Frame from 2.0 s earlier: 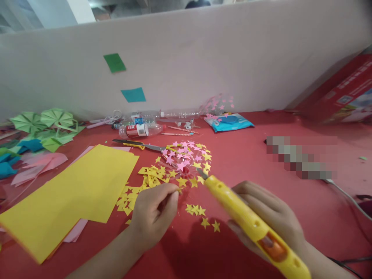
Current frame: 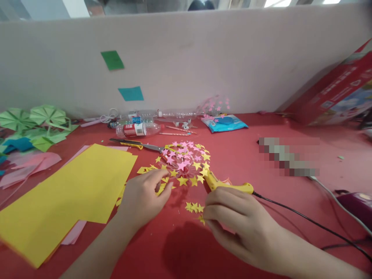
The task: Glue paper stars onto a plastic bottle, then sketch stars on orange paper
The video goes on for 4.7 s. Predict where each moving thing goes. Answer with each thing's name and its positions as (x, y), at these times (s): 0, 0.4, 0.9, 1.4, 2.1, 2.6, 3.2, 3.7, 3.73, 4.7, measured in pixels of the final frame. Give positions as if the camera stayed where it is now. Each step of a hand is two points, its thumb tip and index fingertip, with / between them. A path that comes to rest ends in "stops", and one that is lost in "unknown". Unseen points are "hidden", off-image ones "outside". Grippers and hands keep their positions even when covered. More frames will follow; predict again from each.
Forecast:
yellow paper star: (201, 207) (195, 197) (195, 196) (194, 197) (194, 195) (189, 191) (179, 181) (179, 181) (179, 181) hidden
left hand: (168, 180)/(169, 176) (186, 193)/(189, 193) (188, 199)/(195, 196) (188, 199)/(196, 196) (187, 197)/(193, 196) (186, 192)/(190, 195) (177, 185)/(179, 175) (174, 181)/(178, 178) (175, 182)/(178, 178) (154, 166)/(156, 160)
right hand: (212, 213)/(206, 224) (205, 199)/(202, 206) (202, 199)/(200, 208) (201, 200)/(200, 211) (199, 199)/(196, 203) (201, 201)/(197, 203) (215, 188)/(209, 187) (216, 189)/(209, 190) (216, 189)/(209, 190) (212, 184)/(203, 176)

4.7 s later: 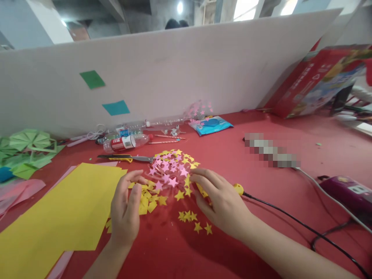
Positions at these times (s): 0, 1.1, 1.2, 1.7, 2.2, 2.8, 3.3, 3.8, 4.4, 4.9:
yellow hot glue gun: (203, 188) (203, 188) (203, 188) (203, 188) (203, 188) (203, 188) (208, 192) (208, 190) (207, 186) (234, 226)
yellow paper star: hidden hidden hidden (188, 216) (192, 215) (193, 221) (187, 214) (185, 214) (183, 213) (169, 201)
left hand: (136, 181)/(141, 174) (145, 194)/(148, 181) (157, 206)/(164, 199) (181, 217)/(184, 226) (194, 221)/(192, 235) (191, 223)/(186, 237) (184, 215)/(179, 231) (180, 215)/(178, 231) (179, 215)/(178, 230) (167, 204)/(169, 217)
right hand: (199, 191)/(189, 184) (210, 173)/(204, 170) (212, 170)/(208, 174) (195, 220)/(201, 225) (199, 216)/(203, 227) (199, 216)/(194, 221) (218, 197)/(203, 187) (222, 197)/(212, 188) (225, 196)/(215, 188) (223, 218)/(215, 211)

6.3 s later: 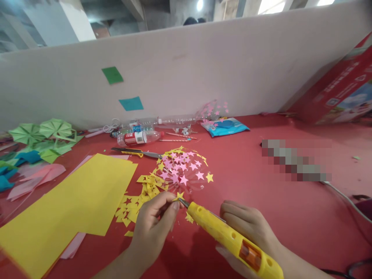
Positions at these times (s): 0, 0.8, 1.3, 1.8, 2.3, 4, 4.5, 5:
yellow hot glue gun: (230, 236) (233, 236) (226, 183) (222, 190) stops
yellow paper star: (179, 197) (179, 200) (193, 211) (199, 225) (213, 199) (204, 190) (203, 188) (199, 191)
left hand: (176, 201)/(177, 216) (173, 206)/(178, 214) (191, 212)/(192, 226) (194, 226)/(190, 235) (197, 216)/(198, 224) unknown
right hand: (216, 238)/(234, 251) (224, 234)/(234, 242) (241, 193)/(232, 187) (214, 220)/(205, 219) (221, 201)/(222, 209) (210, 191)/(208, 194) (208, 191)/(207, 189) (221, 184)/(218, 184)

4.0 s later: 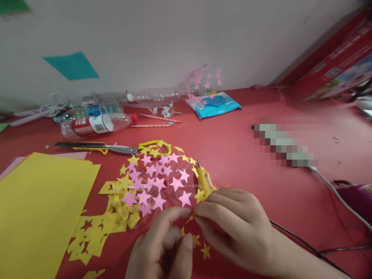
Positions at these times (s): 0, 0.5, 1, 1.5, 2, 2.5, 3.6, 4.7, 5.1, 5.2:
yellow paper star: (191, 217) (190, 215) (155, 239) stops
yellow paper star: hidden hidden hidden hidden hidden hidden hidden (187, 258) (189, 273) (194, 273)
right hand: (199, 216)/(196, 222) (196, 215)/(194, 217) (217, 211)/(213, 217) (219, 203)/(209, 203) (222, 193)/(215, 193) (205, 244)/(208, 247) (185, 235)/(191, 246) (200, 269)/(198, 269) outside outside

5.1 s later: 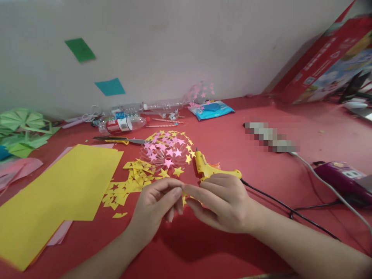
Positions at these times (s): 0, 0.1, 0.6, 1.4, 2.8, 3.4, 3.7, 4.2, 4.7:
yellow hot glue gun: (210, 170) (210, 170) (210, 170) (210, 170) (223, 186) (210, 202) (209, 202) stops
yellow paper star: (183, 190) (186, 190) (185, 190) (184, 195) (154, 165) stops
left hand: (180, 188)/(186, 191) (181, 188)/(186, 194) (185, 192)/(188, 195) (185, 197)/(186, 203) (152, 168)/(154, 171) (155, 171)/(158, 174) stops
right hand: (191, 198)/(184, 191) (192, 195)/(186, 189) (191, 191)/(192, 195) (190, 196)/(193, 200) (205, 185)/(214, 185) (191, 204)/(205, 207) (192, 203)/(206, 208) (191, 202)/(207, 207) (190, 204)/(211, 210)

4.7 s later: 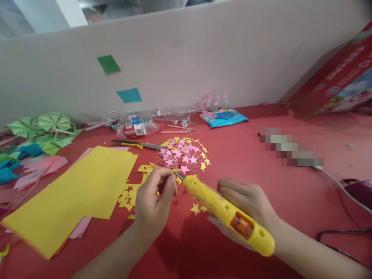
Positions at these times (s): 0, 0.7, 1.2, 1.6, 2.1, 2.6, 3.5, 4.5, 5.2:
yellow hot glue gun: (228, 213) (235, 157) (222, 174) (222, 163) stops
yellow paper star: (174, 171) (186, 181) (203, 196) (205, 202) (209, 190) (207, 178) (202, 178) (200, 178) (198, 176)
left hand: (173, 176)/(176, 179) (183, 185)/(186, 193) (202, 197)/(201, 206) (203, 202)/(203, 210) (198, 197)/(198, 205) (196, 178)/(196, 170) (194, 182)/(200, 174) (194, 182)/(200, 174) (195, 181)/(199, 165)
right hand: (208, 211)/(230, 220) (232, 165)/(240, 169) (233, 177)/(227, 176) (211, 199)/(205, 200) (216, 187)/(218, 194) (215, 177)/(212, 182) (211, 179)/(206, 185) (208, 177)/(205, 183) (209, 176)/(206, 178)

